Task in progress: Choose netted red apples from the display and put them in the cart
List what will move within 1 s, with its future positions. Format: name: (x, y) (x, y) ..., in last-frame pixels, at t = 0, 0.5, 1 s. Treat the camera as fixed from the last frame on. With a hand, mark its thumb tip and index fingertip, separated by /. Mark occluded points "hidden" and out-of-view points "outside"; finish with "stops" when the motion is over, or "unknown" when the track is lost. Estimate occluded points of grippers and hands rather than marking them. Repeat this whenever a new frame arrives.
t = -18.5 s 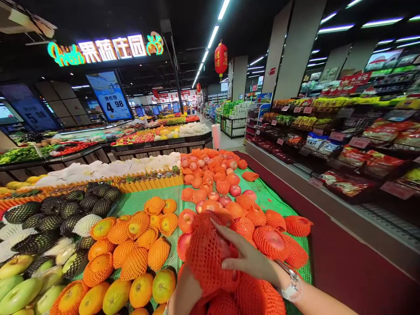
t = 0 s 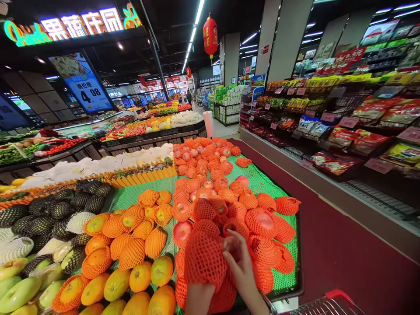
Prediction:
red apple in foam net: (206, 255) (209, 251) (222, 250)
right hand: (225, 251)/(227, 234) (230, 246)/(224, 246) (236, 246)/(229, 233)

